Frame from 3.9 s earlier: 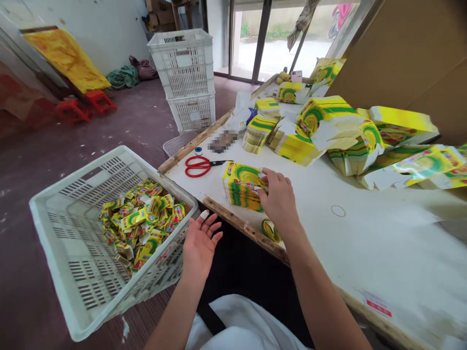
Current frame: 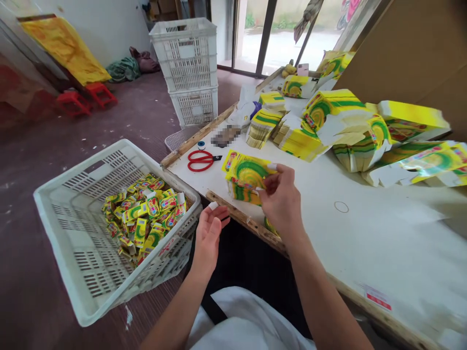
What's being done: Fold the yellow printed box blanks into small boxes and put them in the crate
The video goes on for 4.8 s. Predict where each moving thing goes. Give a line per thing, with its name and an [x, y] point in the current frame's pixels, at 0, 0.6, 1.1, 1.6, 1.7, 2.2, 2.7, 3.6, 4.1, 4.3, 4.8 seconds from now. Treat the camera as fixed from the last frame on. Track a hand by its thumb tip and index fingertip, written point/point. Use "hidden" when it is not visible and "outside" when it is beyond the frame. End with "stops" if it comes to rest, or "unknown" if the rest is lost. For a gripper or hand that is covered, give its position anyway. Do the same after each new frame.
yellow printed box blank: [248, 171] [209, 222] [230, 225] [242, 223] [244, 228] [250, 231] [232, 231] [135, 229] stops
yellow printed box blank: hidden [249, 167] [249, 167] [249, 167] [249, 167] [249, 167] [249, 167] [247, 168] [249, 169] [248, 171] [212, 217]
left hand: [215, 216]/[216, 206] [209, 213]/[218, 210] [222, 223]/[220, 221] [249, 250]/[231, 205] [247, 249]/[240, 216] [246, 246]/[243, 223] [233, 241]/[231, 220] [172, 206]/[191, 205] [213, 213]/[214, 209] [222, 215]/[222, 212] [215, 213]/[226, 203]
right hand: [257, 191]/[264, 171] [217, 259]/[217, 227] [250, 228]/[241, 225] [254, 233]/[241, 236] [253, 232]/[256, 215] [240, 233]/[235, 208] [241, 241]/[235, 212] [260, 178]/[259, 161] [263, 184]/[260, 171] [263, 186]/[261, 170] [241, 224]/[237, 206]

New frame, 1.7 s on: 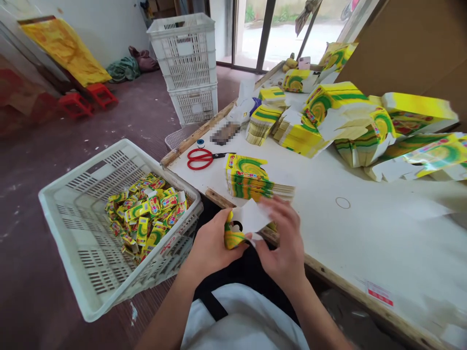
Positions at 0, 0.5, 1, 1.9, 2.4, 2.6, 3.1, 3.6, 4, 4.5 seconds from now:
yellow printed box blank: [242, 225] [250, 228] [232, 228] [135, 228] stops
yellow printed box blank: [247, 164] [247, 164] [247, 164] [246, 165] [248, 166] [246, 168] [210, 215] [218, 224] [207, 222] [209, 222]
left hand: [246, 245]/[239, 213] [245, 243]/[242, 220] [232, 238]/[230, 217] [170, 204]/[190, 203] [212, 210]/[213, 207] [220, 213]/[221, 210] [213, 210]/[224, 201] [220, 220]/[232, 212] [197, 206]/[212, 210] [208, 215]/[209, 216]
right hand: [251, 228]/[254, 211] [238, 230]/[233, 205] [240, 238]/[233, 209] [259, 175]/[258, 158] [262, 181]/[258, 168] [262, 182]/[260, 166] [240, 221]/[236, 203] [228, 231]/[239, 208] [216, 246]/[220, 212] [217, 242]/[217, 233]

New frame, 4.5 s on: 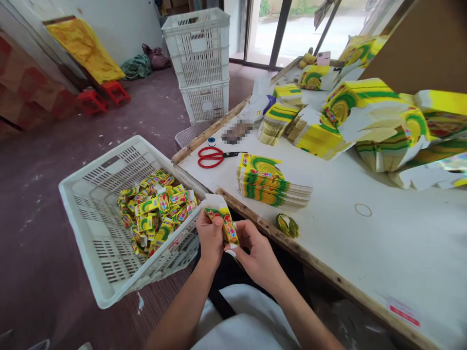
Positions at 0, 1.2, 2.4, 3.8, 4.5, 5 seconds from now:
yellow printed box blank: [223, 222] [264, 231] [188, 196] hidden hidden hidden
yellow printed box blank: [260, 164] [260, 164] [260, 164] [241, 215] [225, 215] [227, 222]
left hand: [222, 215]/[220, 215] [259, 248]/[257, 225] [196, 204]/[199, 201] [227, 213]/[230, 212] [239, 229]/[234, 205] [243, 244]/[236, 214]
right hand: [229, 243]/[229, 234] [254, 227]/[247, 206] [276, 190]/[285, 166] [254, 223]/[242, 220] [241, 238]/[239, 216] [243, 245]/[252, 234]

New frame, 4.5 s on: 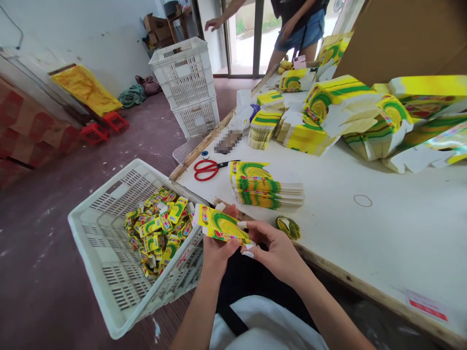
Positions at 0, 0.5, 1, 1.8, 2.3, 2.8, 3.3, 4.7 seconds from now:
yellow printed box blank: [221, 227] [224, 233] [233, 232] [227, 240] [259, 242] [253, 236] [244, 231] [158, 228]
yellow printed box blank: [250, 170] [250, 170] [250, 170] [250, 170] [250, 170] [250, 170] [250, 170] [222, 219]
left hand: [238, 239]/[231, 215] [244, 253]/[234, 223] [233, 232]/[226, 225] [230, 265]/[199, 211] [258, 260]/[248, 235] [248, 252]/[241, 226] [246, 248]/[239, 225] [213, 229]/[223, 213]
right hand: [241, 247]/[237, 226] [240, 255]/[252, 242] [244, 239]/[244, 244] [262, 233]/[242, 239] [246, 237]/[238, 221] [260, 235]/[248, 213] [256, 243]/[244, 235] [251, 226]/[245, 199]

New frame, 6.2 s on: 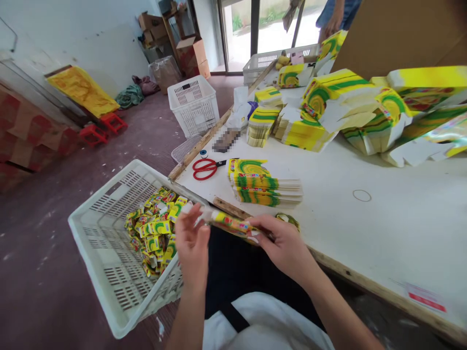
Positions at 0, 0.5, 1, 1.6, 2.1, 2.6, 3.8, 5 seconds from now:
yellow printed box blank: [230, 223] [250, 227] [247, 239] [242, 232] [238, 230] [150, 228] [150, 228] hidden
yellow printed box blank: [249, 167] [249, 167] [249, 167] [249, 167] [249, 167] [245, 166] [215, 223] [258, 230]
left hand: [209, 225]/[197, 210] [253, 249]/[240, 221] [252, 251]/[244, 226] [244, 247]/[237, 224] [243, 241]/[233, 219] [192, 220]/[193, 219] [194, 218]/[218, 210] [256, 247]/[250, 217]
right hand: [250, 229]/[241, 228] [257, 226]/[262, 197] [244, 242]/[235, 217] [256, 240]/[238, 233] [247, 234]/[238, 205] [270, 175]/[260, 162] [233, 250]/[221, 227] [250, 223]/[239, 209]

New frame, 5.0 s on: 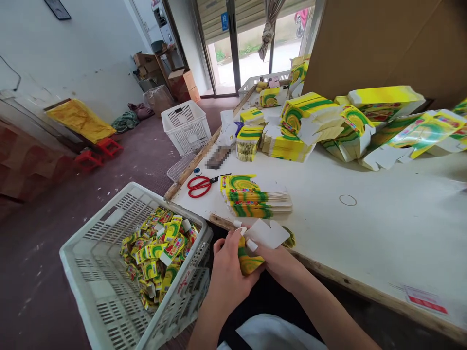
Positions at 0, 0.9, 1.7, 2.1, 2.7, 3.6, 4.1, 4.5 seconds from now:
yellow printed box blank: [254, 245] [240, 247] [237, 242] [155, 254] hidden hidden hidden hidden
yellow printed box blank: [239, 182] [239, 182] [239, 182] [240, 183] [239, 188] [213, 247] [232, 240] [236, 237]
left hand: [255, 263]/[246, 232] [240, 257]/[233, 237] [244, 254]/[232, 233] [179, 239]/[161, 237] [218, 238]/[212, 227] [191, 240]/[213, 231] [219, 230]/[218, 226] [239, 264]/[214, 222]
right hand: [245, 239]/[236, 225] [255, 250]/[236, 230] [241, 247]/[237, 214] [258, 188]/[251, 173] [261, 191]/[254, 176] [231, 274]/[223, 235] [247, 241]/[233, 235] [248, 246]/[229, 251]

